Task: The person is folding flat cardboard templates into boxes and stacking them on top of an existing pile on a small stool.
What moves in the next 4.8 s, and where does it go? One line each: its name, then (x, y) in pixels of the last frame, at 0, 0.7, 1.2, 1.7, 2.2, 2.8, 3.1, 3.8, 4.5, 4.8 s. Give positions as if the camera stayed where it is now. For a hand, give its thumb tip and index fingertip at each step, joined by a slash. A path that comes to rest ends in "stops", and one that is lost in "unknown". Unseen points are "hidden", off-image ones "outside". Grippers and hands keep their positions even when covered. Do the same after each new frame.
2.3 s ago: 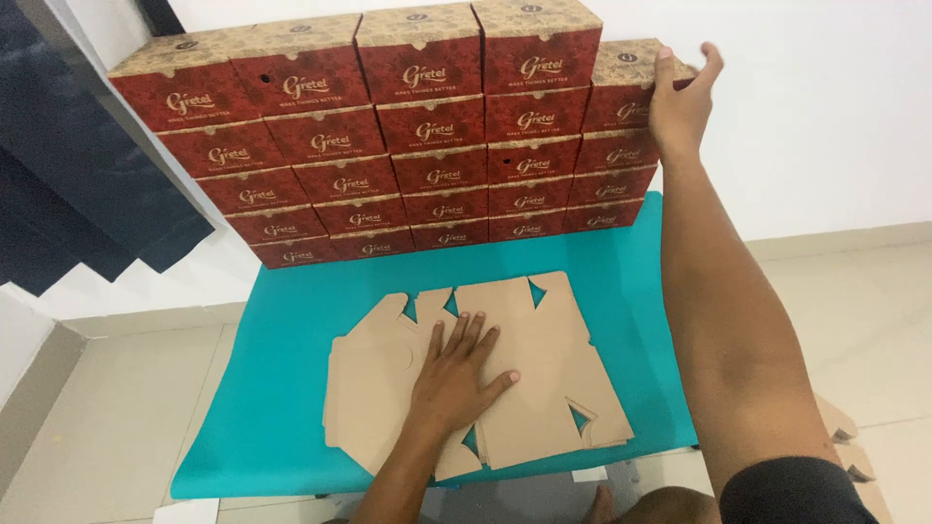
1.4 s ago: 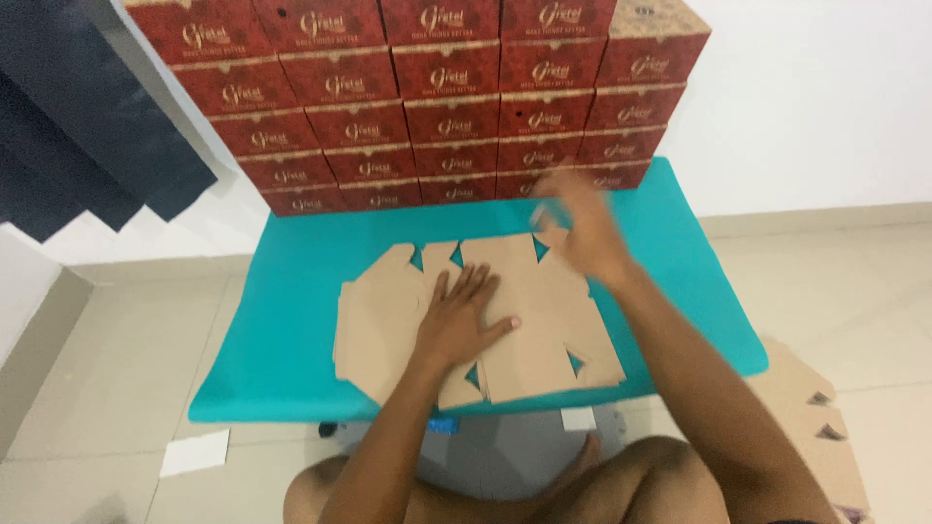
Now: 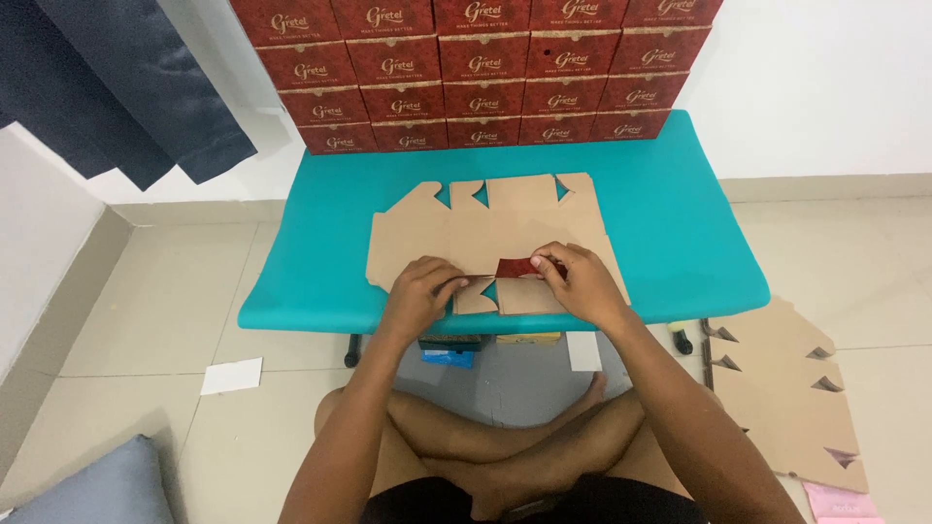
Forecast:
red and brown folding cardboard box: (492, 237) (513, 233) (521, 236) (517, 233) (518, 232) (560, 238) (551, 234) (531, 231) stops
left hand: (460, 283)/(462, 279) (517, 269)/(522, 254) (502, 258)/(505, 249) (511, 264)/(515, 256) (495, 257)/(489, 234) (520, 302)/(528, 270) (515, 281)/(528, 265) (469, 275)/(478, 270) (488, 245)/(484, 248) (486, 246)/(482, 250)
right hand: (542, 261)/(535, 263) (553, 250)/(536, 244) (602, 271)/(598, 263) (553, 258)/(546, 251) (557, 265)/(543, 259) (507, 205)/(507, 199) (513, 209)/(513, 178) (551, 274)/(537, 272) (536, 251)/(516, 236) (540, 254)/(519, 246)

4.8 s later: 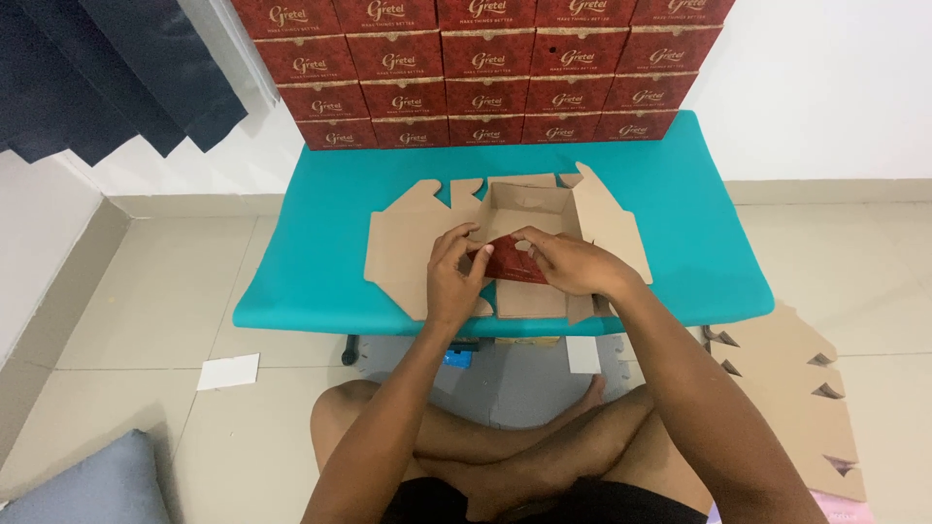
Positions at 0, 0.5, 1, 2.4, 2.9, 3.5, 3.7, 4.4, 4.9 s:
left hand: (488, 247)/(484, 251) (508, 260)/(503, 257) (502, 259)/(502, 258) (512, 265)/(511, 261) (434, 195)/(428, 185) (447, 186)/(446, 173) (459, 228)/(463, 210) (484, 263)/(479, 218) (489, 255)/(482, 220)
right hand: (543, 256)/(521, 247) (543, 253)/(519, 239) (580, 299)/(557, 281) (550, 268)/(533, 253) (608, 187)/(623, 174) (594, 196)/(588, 163) (589, 220)/(589, 215) (576, 253)/(569, 214) (561, 261)/(563, 228)

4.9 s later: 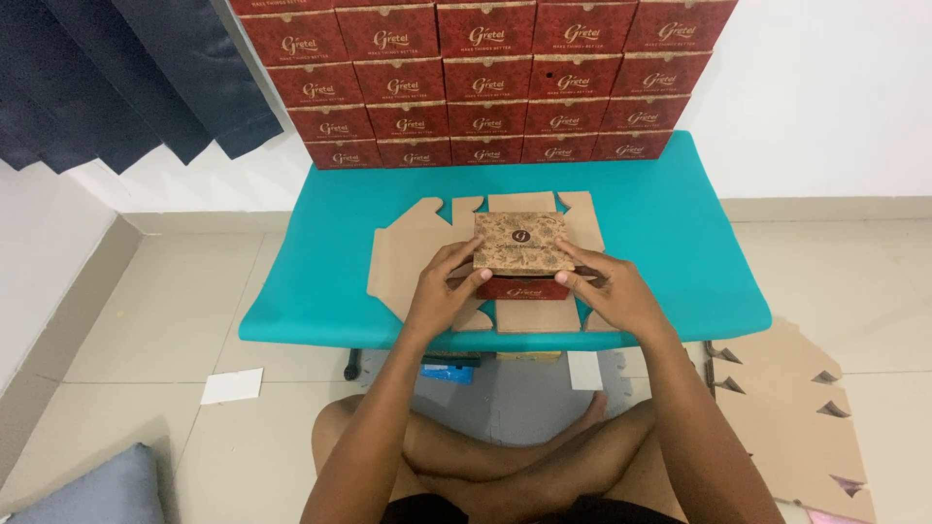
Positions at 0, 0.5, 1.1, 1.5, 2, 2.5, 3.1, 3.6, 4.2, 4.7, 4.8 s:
red and brown folding cardboard box: (523, 253) (521, 256) (557, 227) outside outside outside outside outside stops
left hand: (489, 269)/(481, 235) (487, 276)/(486, 252) (526, 262)/(506, 227) (681, 20)/outside outside outside outside (377, 116)/(334, 89) (388, 38)/outside outside outside
right hand: (559, 276)/(560, 244) (560, 278)/(560, 252) (603, 251)/(605, 228) outside outside outside outside (648, 133)/(678, 120) (494, 220)/(489, 187) (514, 232)/(511, 208) (514, 230)/(513, 208)

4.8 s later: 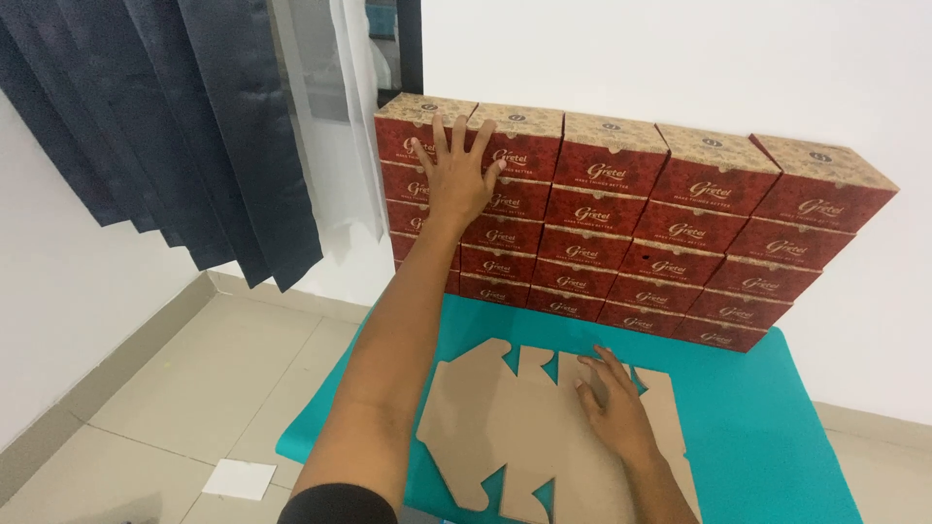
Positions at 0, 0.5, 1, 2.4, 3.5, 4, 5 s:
left hand: (502, 158)/(490, 121) (505, 162)/(490, 122) (587, 163)/(576, 124) (631, 165)/(650, 150) (670, 160)/(673, 138) (636, 201)/(643, 141) (565, 400)/(558, 353)
right hand: (581, 387)/(583, 362) (580, 391)/(578, 367) (579, 388)/(579, 365) (693, 171)/(675, 156) (794, 182)/(800, 157) (777, 197)/(807, 155) (612, 424)/(612, 389)

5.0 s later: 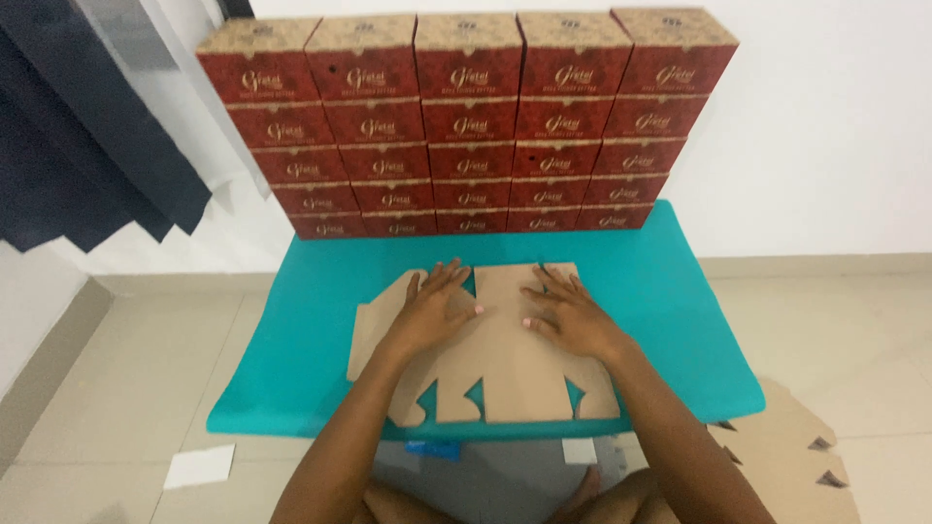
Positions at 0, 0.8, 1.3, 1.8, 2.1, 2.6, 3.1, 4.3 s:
red and brown folding cardboard box: (488, 342) (481, 338) (479, 335) (478, 334) (480, 331) (492, 326) (497, 323) (545, 320)
left hand: (478, 311)/(466, 272) (444, 395)/(446, 386) (450, 395)/(447, 386) (475, 374)/(477, 371) (471, 365)/(474, 364) (484, 360)/(487, 364) (490, 352)/(492, 351) (482, 359)/(491, 334)
right hand: (526, 321)/(523, 291) (538, 382)/(531, 378) (542, 368)/(528, 363) (530, 371)/(516, 367) (542, 364)/(526, 358) (527, 359)/(512, 359) (568, 442)/(558, 343) (523, 363)/(515, 356)

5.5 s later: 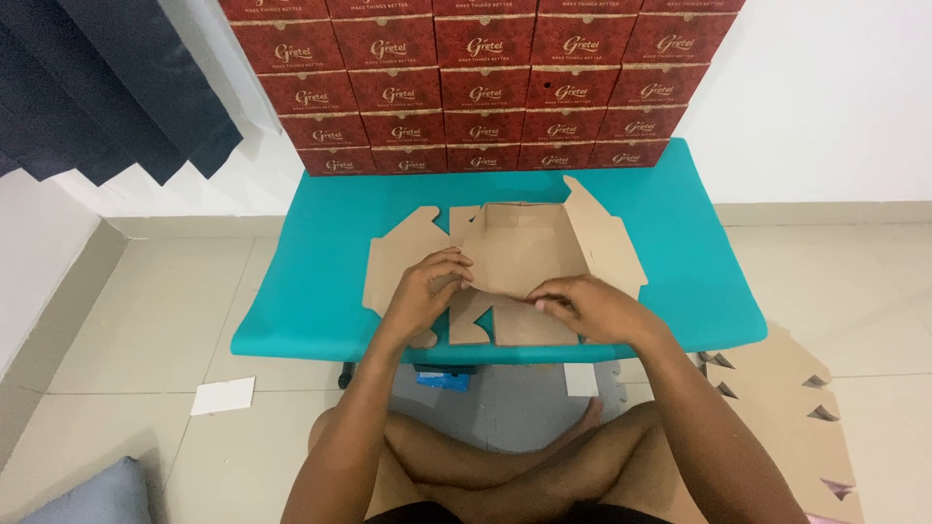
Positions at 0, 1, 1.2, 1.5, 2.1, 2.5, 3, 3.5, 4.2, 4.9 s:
left hand: (462, 284)/(474, 279) (505, 285)/(506, 277) (504, 288)/(509, 281) (499, 282)/(505, 274) (504, 284)/(508, 274) (451, 245)/(437, 223) (431, 217)/(424, 218) (443, 253)/(448, 231) (469, 274)/(473, 272) (494, 288)/(498, 263)
right hand: (546, 306)/(534, 303) (541, 283)/(524, 277) (572, 291)/(538, 273) (562, 308)/(548, 306) (539, 295)/(523, 273) (568, 267)/(549, 267) (599, 198)/(613, 196) (583, 244)/(583, 200) (568, 271)/(562, 234) (557, 279)/(549, 254)

